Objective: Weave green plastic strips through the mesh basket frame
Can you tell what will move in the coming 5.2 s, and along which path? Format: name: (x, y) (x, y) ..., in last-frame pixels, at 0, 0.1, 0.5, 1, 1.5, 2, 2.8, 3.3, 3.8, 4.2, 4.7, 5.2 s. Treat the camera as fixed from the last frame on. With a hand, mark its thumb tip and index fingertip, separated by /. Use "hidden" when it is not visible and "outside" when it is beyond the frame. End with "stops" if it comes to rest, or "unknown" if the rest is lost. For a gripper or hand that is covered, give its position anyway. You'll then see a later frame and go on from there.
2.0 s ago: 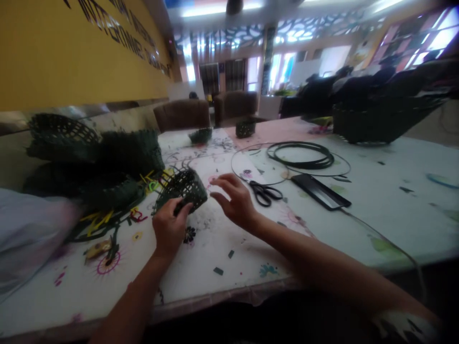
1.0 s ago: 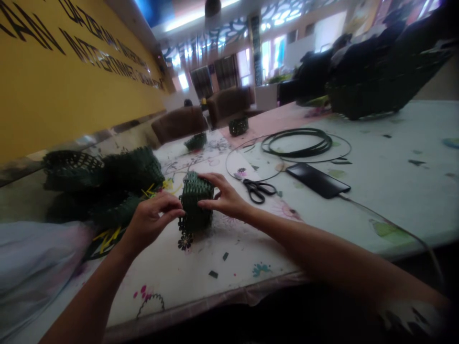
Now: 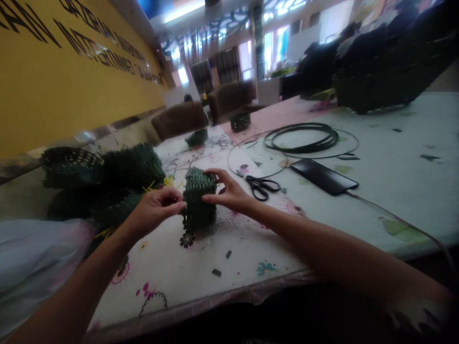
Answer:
small dark green woven basket with loose strip ends: (200, 201) (200, 200) (201, 200) (202, 200) (202, 202) (202, 202) (202, 203) (204, 203) (203, 202) (203, 204) (203, 197) (179, 209)
left hand: (187, 204)/(181, 207) (187, 204)/(181, 206) (188, 201)/(179, 205) (190, 201)/(182, 205) (191, 203)/(183, 204) (185, 203)/(180, 204) (189, 208)/(184, 208) (196, 209)/(184, 216) (190, 207)/(192, 209) (196, 207)/(193, 214) (198, 196)/(199, 198) (194, 230)/(192, 225)
right hand: (203, 199)/(204, 174) (203, 199)/(204, 174) (204, 198)/(205, 174) (203, 199)/(205, 174) (202, 202)/(203, 175) (203, 201)/(204, 175) (202, 206)/(203, 178) (202, 208)/(203, 179) (203, 202)/(205, 175) (203, 205)/(204, 178) (206, 193)/(208, 172) (209, 190)/(208, 179)

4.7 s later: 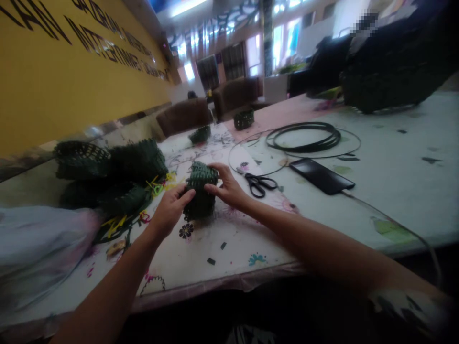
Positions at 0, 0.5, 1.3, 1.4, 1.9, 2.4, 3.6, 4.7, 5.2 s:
small dark green woven basket with loose strip ends: (201, 191) (179, 202) (180, 218) (180, 218) (182, 220) (183, 221) (187, 220) (194, 219) (194, 219)
left hand: (196, 190)/(198, 192) (192, 222)/(191, 217) (207, 239)/(205, 236) (208, 238)/(208, 233) (211, 237)/(210, 232) (209, 238)/(211, 229) (211, 240)/(212, 234) stops
right hand: (204, 187)/(207, 168) (207, 185)/(207, 175) (208, 186)/(208, 189) (207, 196)/(209, 200) (212, 229)/(208, 232) (208, 226)/(212, 229) (213, 226)/(216, 230) (217, 231)/(217, 232) (216, 230)/(214, 231)

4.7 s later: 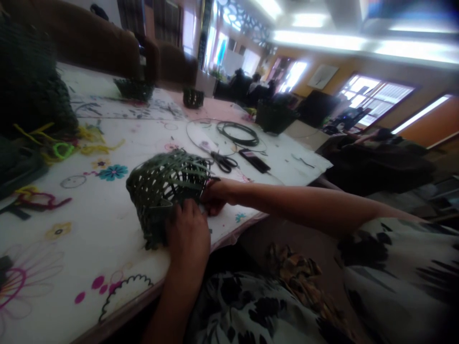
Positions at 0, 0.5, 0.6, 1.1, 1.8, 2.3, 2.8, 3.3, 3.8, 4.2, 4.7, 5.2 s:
small dark green woven basket with loose strip ends: (168, 193) (169, 193) (168, 194) (164, 189) (163, 188) (162, 191) (161, 190) (160, 192) stops
left hand: (201, 210)/(195, 209) (197, 211)/(195, 208) (196, 211)/(195, 208) (194, 202)/(193, 202) (192, 199)/(192, 197) (194, 200)/(194, 199) (204, 201)/(196, 200) (198, 201)/(194, 199) (196, 200)/(192, 198) (191, 199)/(190, 196) stops
right hand: (198, 203)/(201, 203) (197, 202)/(199, 203) (197, 202)/(199, 201) (197, 201)/(200, 201) (197, 200)/(201, 200) (193, 201)/(204, 205) (204, 198)/(208, 199) (203, 200)/(207, 200) (205, 201)/(207, 202) (205, 199)/(207, 202) stops

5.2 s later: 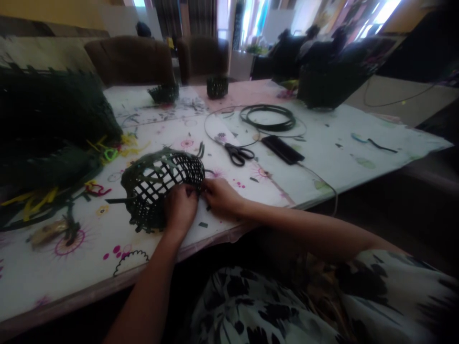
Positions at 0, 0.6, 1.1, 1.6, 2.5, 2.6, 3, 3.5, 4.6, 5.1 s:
right hand: (206, 191)/(202, 195) (206, 191)/(201, 194) (206, 192)/(205, 193) (204, 193)/(205, 191) (204, 190)/(204, 190) (205, 191)/(204, 190) (203, 190)/(204, 189) (199, 188)/(205, 189) (196, 187)/(202, 188) (200, 193)/(203, 193)

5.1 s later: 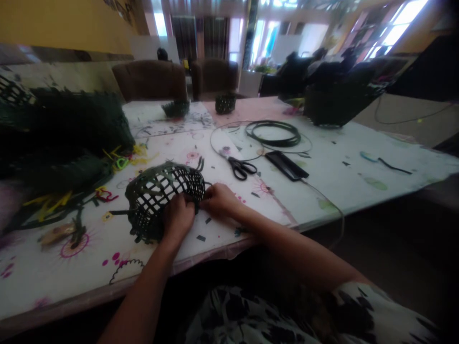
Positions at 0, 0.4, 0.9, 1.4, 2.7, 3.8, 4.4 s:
small dark green woven basket with loose strip ends: (164, 199) (164, 197) (161, 189) (163, 190) (164, 190) (154, 206) (156, 206)
left hand: (187, 202)/(190, 200) (187, 202)/(191, 199) (192, 209)/(186, 206) (187, 201)/(186, 204) (164, 208)/(159, 207) (148, 244)/(146, 242) (151, 241)/(149, 248)
right hand: (201, 204)/(204, 204) (199, 203)/(206, 203) (204, 194)/(202, 192) (204, 191)/(205, 193) (205, 192)/(209, 193) (179, 204)/(168, 174) (179, 204)/(170, 176)

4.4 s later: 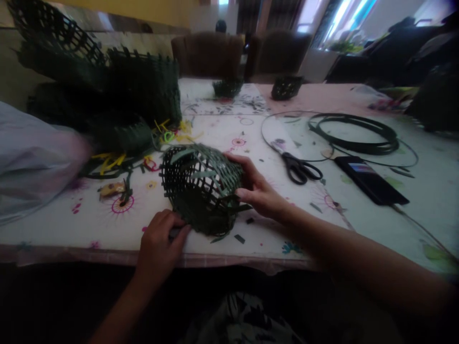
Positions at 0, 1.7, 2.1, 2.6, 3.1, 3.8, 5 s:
left hand: (188, 223)/(184, 228) (185, 219)/(190, 214) (186, 219)/(190, 217) (187, 218)/(189, 214) (187, 219)/(194, 215) (188, 218)/(196, 219) unknown

